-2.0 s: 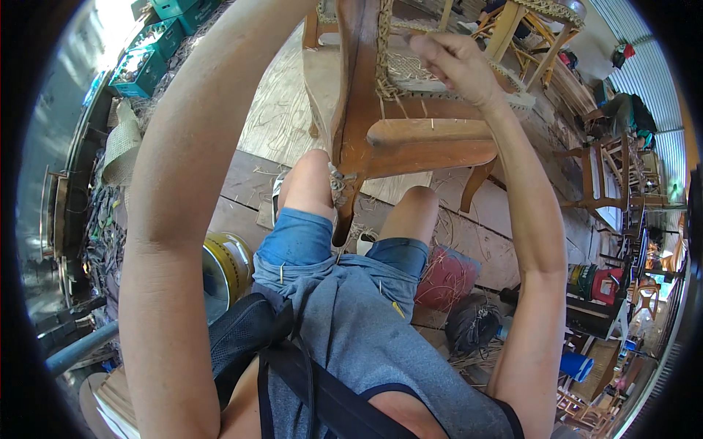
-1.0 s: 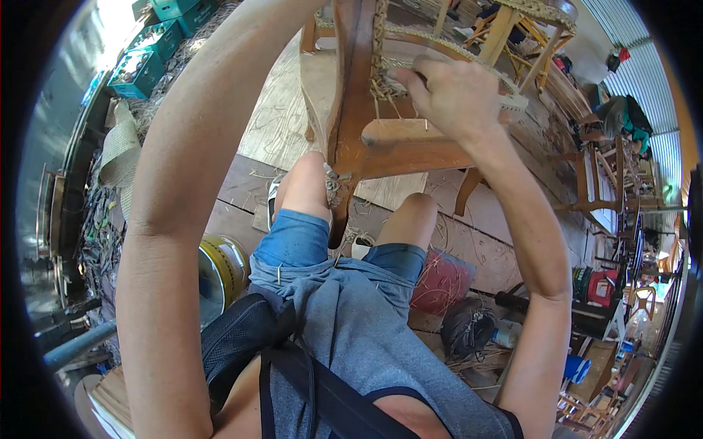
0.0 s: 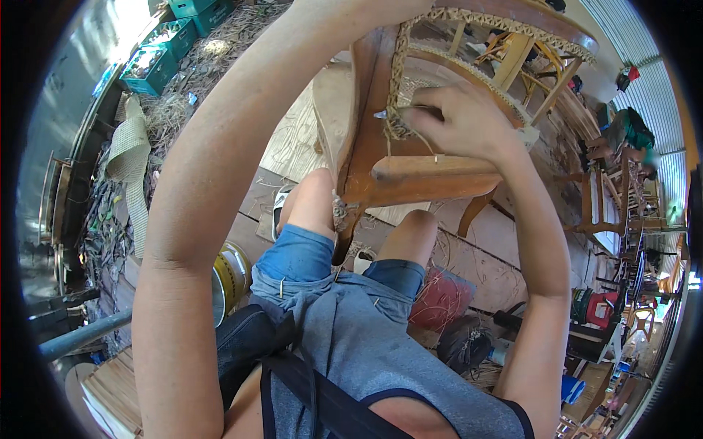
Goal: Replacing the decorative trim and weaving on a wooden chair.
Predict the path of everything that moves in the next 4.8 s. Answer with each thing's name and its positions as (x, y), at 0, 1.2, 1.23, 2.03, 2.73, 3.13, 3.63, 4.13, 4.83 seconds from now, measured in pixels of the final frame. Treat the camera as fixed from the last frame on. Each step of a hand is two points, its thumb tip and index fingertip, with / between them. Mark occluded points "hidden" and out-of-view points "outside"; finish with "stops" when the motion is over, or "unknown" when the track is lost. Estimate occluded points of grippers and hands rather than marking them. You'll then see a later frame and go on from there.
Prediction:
small metal knife with pale green handle: (409, 110) (325, 188) (341, 182) (421, 117) (279, 110) (429, 118) (413, 99) (418, 98) (409, 101)
left hand: outside outside outside outside/(366, 2) outside/(388, 5) outside/(379, 1) outside/(376, 4) outside outside
right hand: (404, 117)/(432, 120) (323, 190)/(325, 180) (347, 184)/(350, 174) (420, 122)/(434, 123) (275, 147)/(307, 132) (434, 132)/(431, 109) (424, 110)/(418, 93) (396, 103)/(412, 102) (410, 99)/(422, 107)

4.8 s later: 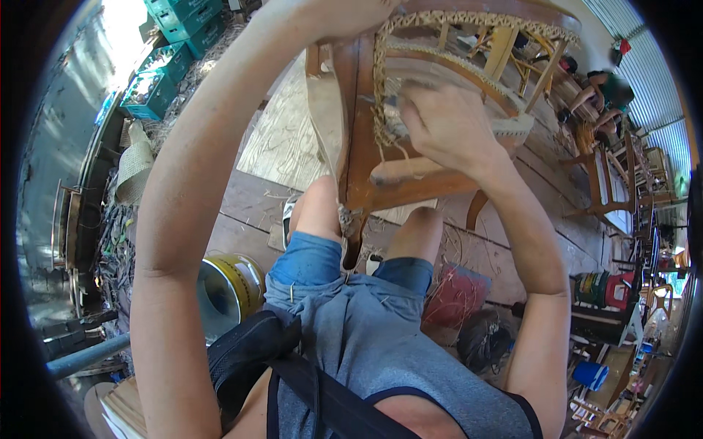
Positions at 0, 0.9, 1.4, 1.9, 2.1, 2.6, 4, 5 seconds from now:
small metal knife with pale green handle: (402, 101) (377, 103) (389, 106) (413, 87) (408, 85) (419, 84) (436, 114) (489, 175)
left hand: outside/(358, 4) outside/(365, 5) outside/(365, 1) outside/(363, 8) outside/(357, 6) outside/(363, 2) (364, 96)/(380, 92) (361, 106)/(383, 107)
right hand: (402, 99)/(415, 106) (372, 94)/(392, 120) (361, 128)/(385, 127) (423, 95)/(419, 87) (425, 94)/(416, 91) (393, 79)/(398, 81) (413, 110)/(422, 127) (457, 142)/(445, 148)

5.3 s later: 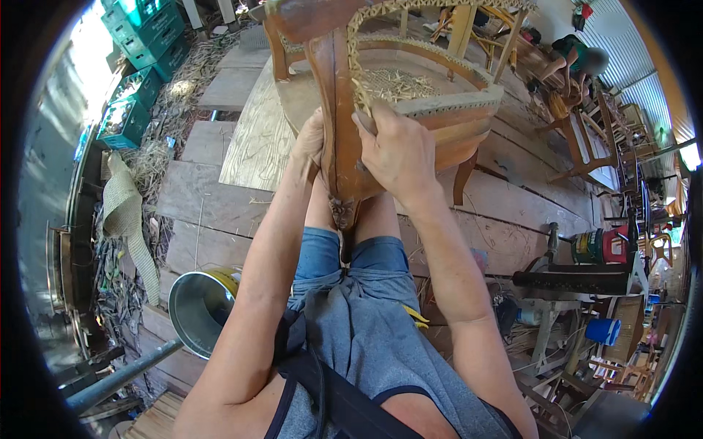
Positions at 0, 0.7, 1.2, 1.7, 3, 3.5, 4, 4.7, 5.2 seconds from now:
small metal knife with pale green handle: (367, 121) (439, 144) (443, 153) (428, 214) (398, 294) (377, 291) (352, 287) (378, 76) (377, 135)
left hand: (330, 102)/(354, 96) (323, 92)/(342, 88) (335, 82)/(351, 76) (295, 104)/(310, 100) (291, 93)/(299, 88) (313, 86)/(324, 84) (303, 93)/(316, 91) (323, 98)/(326, 93) (322, 97)/(340, 99)
right hand: (358, 115)/(372, 115) (408, 133)/(401, 135) (416, 121)/(408, 145) (431, 189)/(422, 194) (385, 296)/(394, 295) (372, 300)/(374, 293) (351, 293)/(359, 288) (368, 88)/(379, 92) (362, 136)/(372, 136)

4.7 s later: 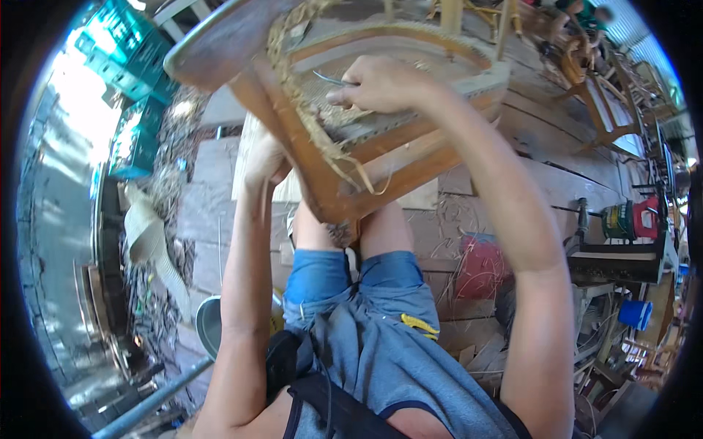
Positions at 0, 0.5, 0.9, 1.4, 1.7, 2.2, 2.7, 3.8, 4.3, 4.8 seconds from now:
small metal knife with pale green handle: (343, 83) (346, 161) (386, 157) (550, 216) (423, 162) (346, 157) hidden (380, 158) (360, 181) (361, 194)
left hand: (291, 120)/(296, 112) (287, 122)/(309, 118) (142, 18)/(155, 9) outside/(255, 0) outside/(257, 3) outside outside outside (302, 110)/(317, 103) (302, 137)/(311, 125)
right hand: (332, 102)/(350, 101) (327, 168)/(343, 161) (349, 138)/(348, 157) (550, 171)/(514, 182) (416, 165)/(424, 157) (334, 148)/(351, 148) (311, 260)/(326, 240) (365, 164)/(364, 151) (357, 162)/(351, 148) (356, 169)/(348, 146)

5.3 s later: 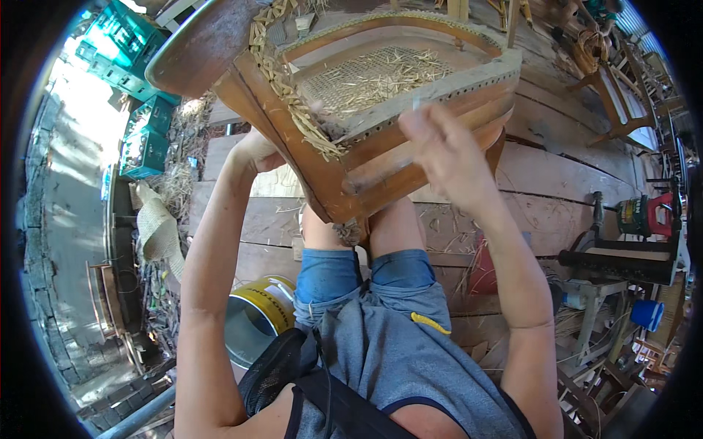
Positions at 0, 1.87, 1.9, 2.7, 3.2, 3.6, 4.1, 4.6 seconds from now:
small metal knife with pale green handle: (420, 114) (371, 176) (374, 175) (337, 133) (344, 144) (331, 146) (402, 163) (356, 148)
left hand: (303, 119)/(315, 107) (286, 117)/(310, 107) (290, 120)/(315, 106) (283, 120)/(319, 108) (299, 116)/(315, 115) (290, 119)/(305, 118) (304, 115)/(327, 108) (295, 124)/(310, 111)
right hand: (423, 110)/(410, 114) (351, 163)/(354, 152) (352, 161)/(355, 150) (346, 158)/(348, 143) (344, 161)/(351, 148) (342, 155)/(345, 148) (392, 175)/(388, 162) (347, 153)/(348, 143)

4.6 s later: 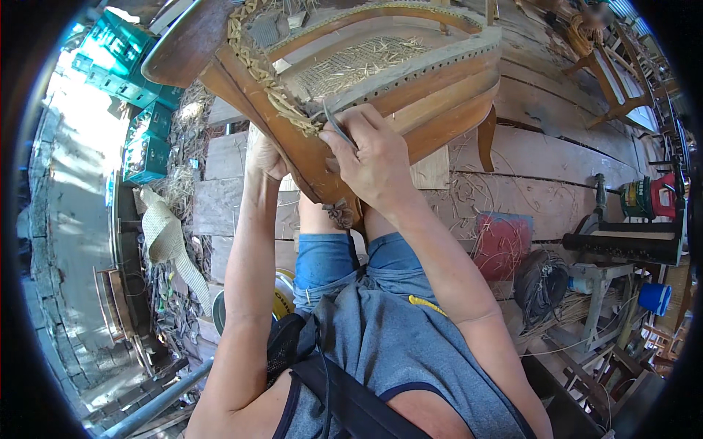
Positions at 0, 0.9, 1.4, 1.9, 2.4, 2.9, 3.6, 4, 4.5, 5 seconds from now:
small metal knife with pale green handle: (341, 131) (343, 150) (345, 161) (332, 135) (350, 127) (346, 138) (376, 128) (364, 124) (336, 131) (368, 96)
left hand: (287, 115)/(301, 103) (294, 127)/(301, 122) (231, 123)/(284, 107) (250, 122)/(294, 110) (279, 115)/(302, 108) (302, 116)/(316, 109) (289, 116)/(308, 109) (292, 91)/(323, 83) (305, 98)/(317, 93) (268, 116)/(277, 105)
right hand: (333, 136)/(333, 127) (309, 148)/(318, 142) (349, 167)/(352, 170) (321, 112)/(323, 133) (330, 130)/(341, 124) (330, 128)/(341, 124) (349, 128)/(356, 123) (360, 137)/(365, 131) (333, 136)/(340, 125) (381, 109)/(378, 99)

